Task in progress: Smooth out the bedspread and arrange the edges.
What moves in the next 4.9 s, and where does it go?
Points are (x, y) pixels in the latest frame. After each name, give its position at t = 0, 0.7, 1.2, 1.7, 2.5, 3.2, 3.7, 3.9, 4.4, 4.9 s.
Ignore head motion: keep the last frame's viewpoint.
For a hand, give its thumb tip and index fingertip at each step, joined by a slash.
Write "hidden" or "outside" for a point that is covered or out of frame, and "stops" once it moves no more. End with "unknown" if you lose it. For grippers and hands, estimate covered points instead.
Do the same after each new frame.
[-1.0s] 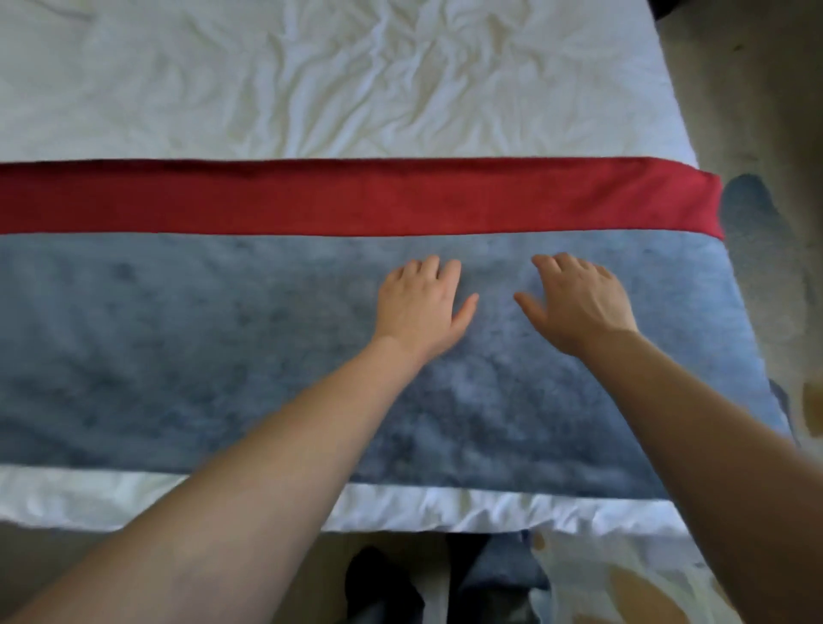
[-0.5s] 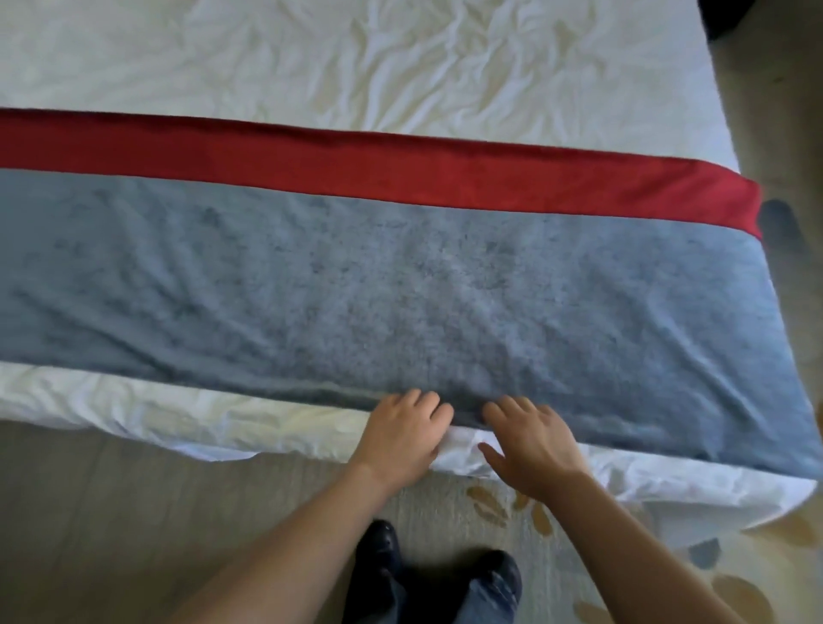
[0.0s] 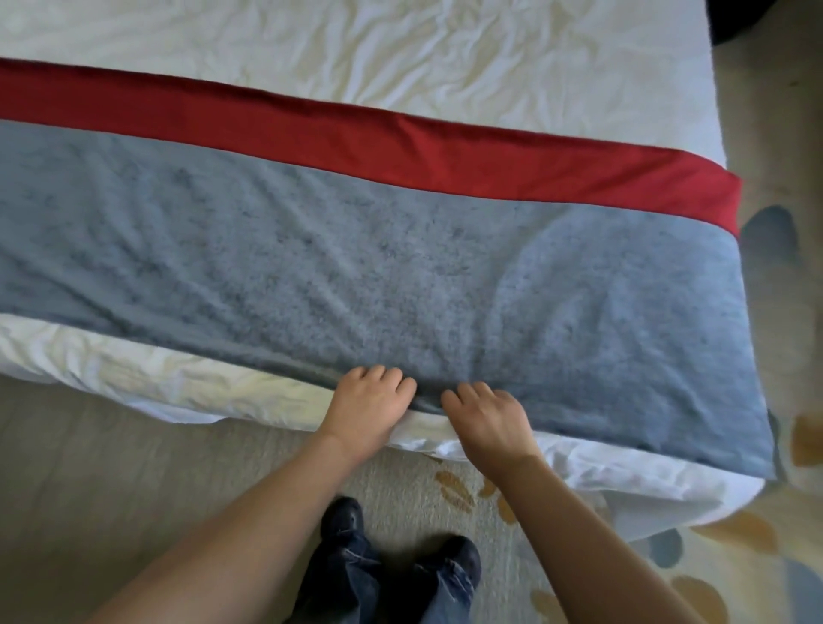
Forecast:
blue-gray bed runner with red stripe: (186, 206) (248, 210) (201, 201) (201, 201) (141, 206) (133, 204) (227, 212) (234, 219) stops
left hand: (373, 421)/(392, 410) (602, 462)/(633, 469) (556, 397)/(546, 369) (248, 345)/(244, 323) (100, 355)/(98, 353) (143, 197)/(144, 182) (220, 113)/(229, 113) (246, 108)/(256, 103) (255, 100)/(257, 102) (284, 87)/(287, 92)
right hand: (490, 441)/(469, 429) (748, 477)/(734, 465) (652, 393)/(650, 372) (292, 343)/(309, 317) (223, 360)/(215, 360) (214, 219)/(238, 207) (314, 132)/(318, 136) (330, 117)/(328, 116) (348, 95)/(349, 98) (356, 102)/(364, 108)

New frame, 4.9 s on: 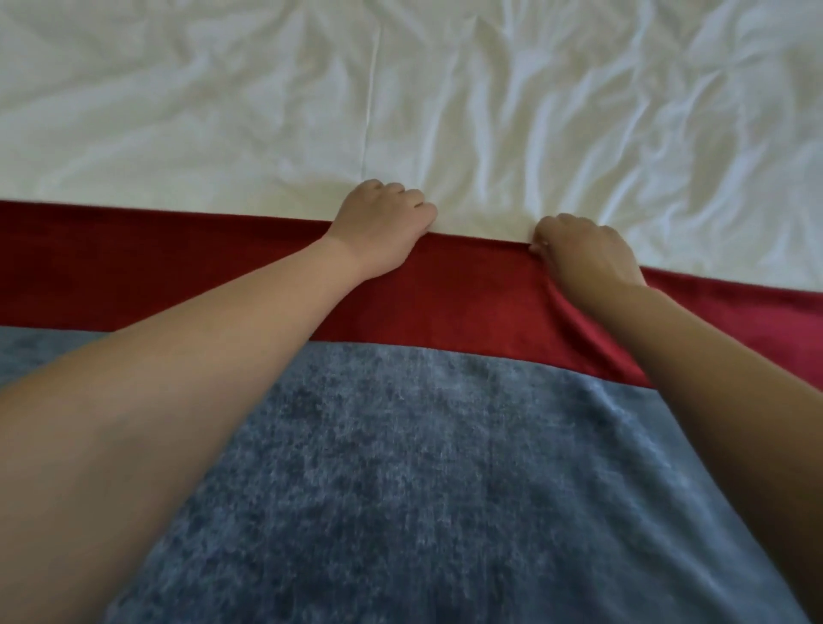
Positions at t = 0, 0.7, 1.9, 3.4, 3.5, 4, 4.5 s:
blue-gray bed runner with red stripe: (354, 431) (401, 449) (375, 373) (365, 442) (365, 442) (394, 409) (372, 412)
left hand: (421, 218)/(419, 220) (602, 246)/(587, 244) (816, 268)/(789, 266) (609, 221)/(575, 205) (523, 222)/(492, 210) (128, 218)/(127, 201) (57, 192)/(66, 193)
right hand: (538, 240)/(545, 244) (680, 263)/(671, 262) outside (643, 230)/(645, 208) (562, 232)/(568, 211) (258, 217)/(272, 211) (245, 214)/(251, 213)

